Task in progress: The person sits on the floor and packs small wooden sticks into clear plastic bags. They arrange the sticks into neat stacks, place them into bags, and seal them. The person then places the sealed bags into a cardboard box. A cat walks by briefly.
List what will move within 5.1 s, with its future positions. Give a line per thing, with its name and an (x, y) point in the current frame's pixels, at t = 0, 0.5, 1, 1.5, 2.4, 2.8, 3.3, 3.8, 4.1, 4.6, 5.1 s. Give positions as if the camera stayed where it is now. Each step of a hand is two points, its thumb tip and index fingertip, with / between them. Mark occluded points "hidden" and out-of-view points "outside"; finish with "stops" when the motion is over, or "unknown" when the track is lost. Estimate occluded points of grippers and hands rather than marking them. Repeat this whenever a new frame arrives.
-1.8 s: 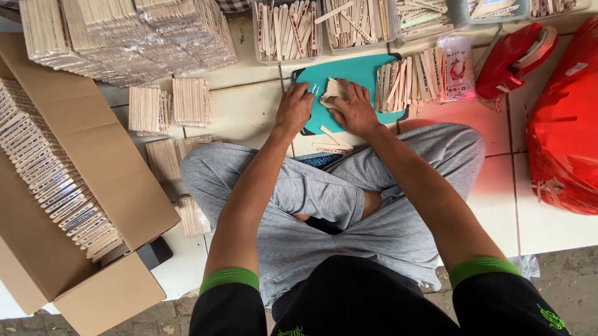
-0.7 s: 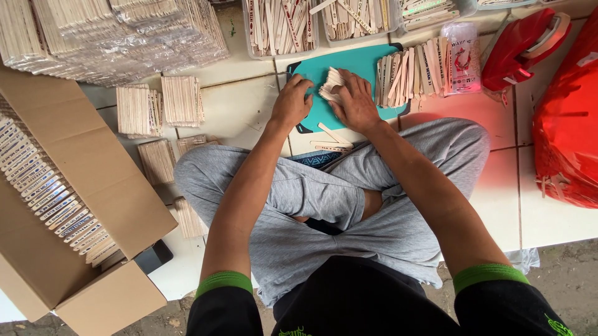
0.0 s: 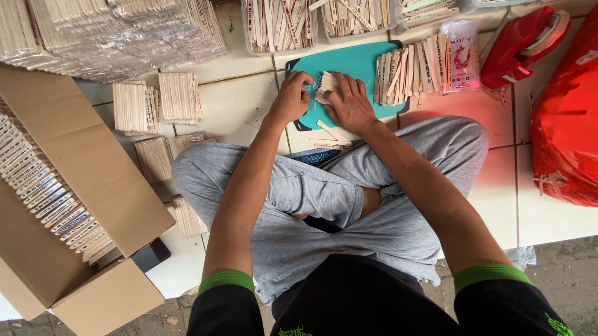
stack of wooden sticks: (329, 88) (327, 91) (324, 93) (322, 93) stops
clear plastic bag: (309, 94) (311, 88) (306, 100) (302, 103) (297, 102) stops
left hand: (304, 93)/(311, 83) (309, 87)/(311, 78) (312, 91)/(308, 84) (314, 88)/(307, 78) (308, 81)/(306, 72) (308, 78)/(305, 74) (310, 80)/(306, 74) (304, 80)/(308, 77) (304, 82)/(306, 69) (304, 79)/(303, 70) (304, 79)/(301, 71)

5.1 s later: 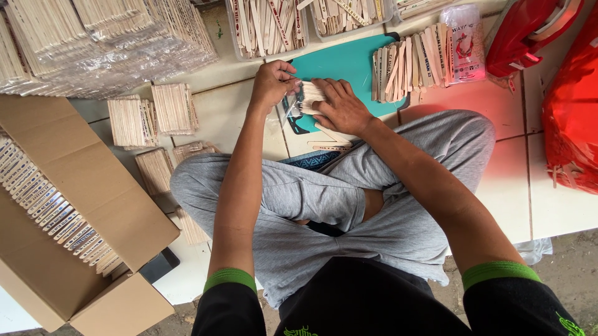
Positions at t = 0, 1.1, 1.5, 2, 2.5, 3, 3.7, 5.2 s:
stack of wooden sticks: (314, 97) (312, 101) (312, 103) (313, 103) (318, 102) (327, 102) (314, 98) (307, 95)
clear plastic bag: (291, 103) (291, 107) (290, 108) (298, 108) (306, 102) (320, 102) (318, 98) (311, 96)
left hand: (300, 81)/(296, 73) (303, 86)/(299, 81) (303, 90)/(301, 79) (311, 91)/(311, 81) (308, 116)/(320, 78) (312, 119)/(316, 87) (331, 107)/(322, 76) (334, 113)/(314, 65)
right hand: (312, 115)/(314, 103) (312, 119)/(312, 107) (312, 121)/(312, 109) (314, 119)/(313, 105) (315, 121)/(316, 96) (344, 122)/(335, 83) (343, 93)/(335, 81) (337, 95)/(332, 86)

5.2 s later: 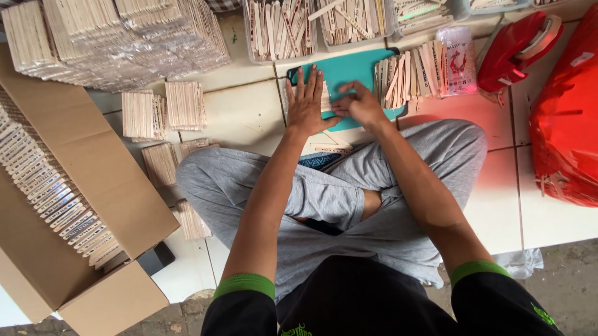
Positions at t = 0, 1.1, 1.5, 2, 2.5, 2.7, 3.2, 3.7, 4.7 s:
stack of wooden sticks: (314, 98) (317, 96) (315, 99) (316, 101) (322, 98) (323, 96) (328, 93) (314, 108) (310, 104)
clear plastic bag: (318, 99) (322, 97) (321, 100) (324, 102) (329, 99) (329, 97) (334, 95) (316, 109) (314, 104)
single wooden stick: hidden hidden hidden hidden hidden hidden hidden (364, 97) (342, 113)
left hand: (338, 117)/(321, 71) (339, 118)/(322, 71) (334, 118)/(323, 73) (333, 108)/(329, 78) (328, 78)/(322, 84) (325, 74)/(316, 82) (326, 75)/(330, 68) (361, 85)/(361, 84) (316, 117)/(316, 91)
right hand: (342, 99)/(338, 91) (334, 98)/(333, 80) (341, 98)/(341, 85) (345, 100)/(343, 91) outside outside outside (357, 102)/(365, 99) (345, 112)/(343, 109)

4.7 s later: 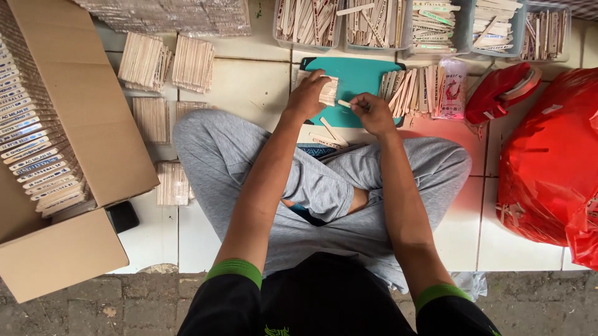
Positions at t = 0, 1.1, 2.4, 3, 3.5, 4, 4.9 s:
clear plastic bag: (325, 91) (322, 84) (314, 85) (327, 90) (325, 92) (327, 93) (331, 99)
single wooden stick: (349, 105) (343, 102) (331, 82) (355, 95) (352, 100) (349, 104) (346, 92)
left hand: (323, 105)/(329, 80) (325, 98)/(325, 74) (339, 71)/(347, 72) (332, 100)/(323, 69) (326, 97)/(324, 71) (325, 97)/(326, 71) (328, 104)/(331, 82)
right hand: (353, 105)/(351, 102) (359, 105)/(351, 102) (336, 96)/(338, 91) (360, 96)/(360, 97) (355, 103)/(356, 99) (354, 108)/(353, 105) (349, 89)/(349, 90)

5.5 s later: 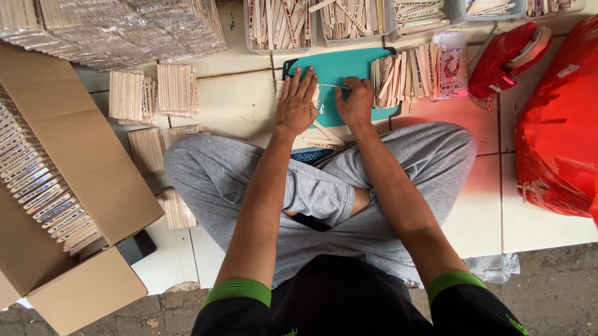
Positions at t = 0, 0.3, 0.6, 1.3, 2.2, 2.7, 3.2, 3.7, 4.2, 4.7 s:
clear plastic bag: (310, 97) (305, 95) (305, 95) (308, 95) (307, 95) (307, 95) (308, 93) (309, 91) (296, 92) (309, 90)
single wooden stick: (333, 86) (320, 88) hidden hidden hidden hidden hidden hidden hidden hidden
single wooden stick: (325, 132) (325, 132) (325, 132) (325, 132) (325, 132) (325, 132) (325, 132) (320, 124) (325, 97) (341, 95)
left hand: (312, 105)/(316, 75) (318, 104)/(320, 74) (319, 103)/(316, 72) (312, 94)/(315, 70) (313, 93)/(314, 70) (311, 91)/(311, 69) (315, 95)/(310, 71) (316, 88)/(306, 64) (327, 87)/(328, 77) (311, 95)/(290, 75)
right hand: (341, 88)/(347, 81) (323, 93)/(316, 81) (329, 90)/(326, 78) (329, 91)/(324, 78) (331, 96)/(330, 83) (329, 99)/(329, 86) (333, 118)/(335, 111) (320, 133)/(325, 126) (325, 105)/(326, 98) (346, 98)/(346, 97)

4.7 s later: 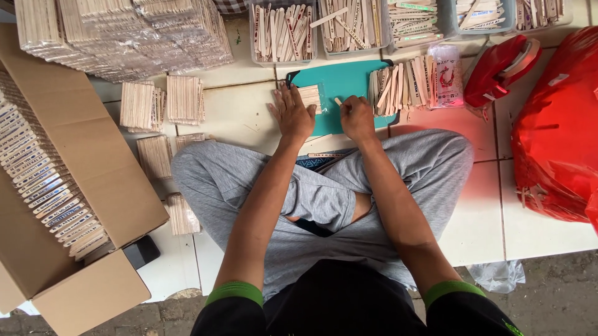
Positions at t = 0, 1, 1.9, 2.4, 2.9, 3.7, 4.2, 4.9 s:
single wooden stick: (341, 105) (329, 110) (328, 110) (327, 109) (327, 108) (324, 110) (325, 108) (335, 112)
left hand: (311, 104)/(292, 86) (315, 107)/(308, 83) (314, 106)/(308, 83) (315, 106)/(308, 84) (317, 106)/(309, 84) (316, 106)/(309, 84) (317, 106)/(310, 85) (315, 102)/(314, 78)
right hand: (346, 107)/(346, 106) (328, 112)/(328, 109) (330, 112)/(327, 108) (329, 110)/(327, 106) (330, 110)/(328, 106) (328, 114)/(325, 111) (328, 108)/(327, 106) (346, 115)/(349, 113)

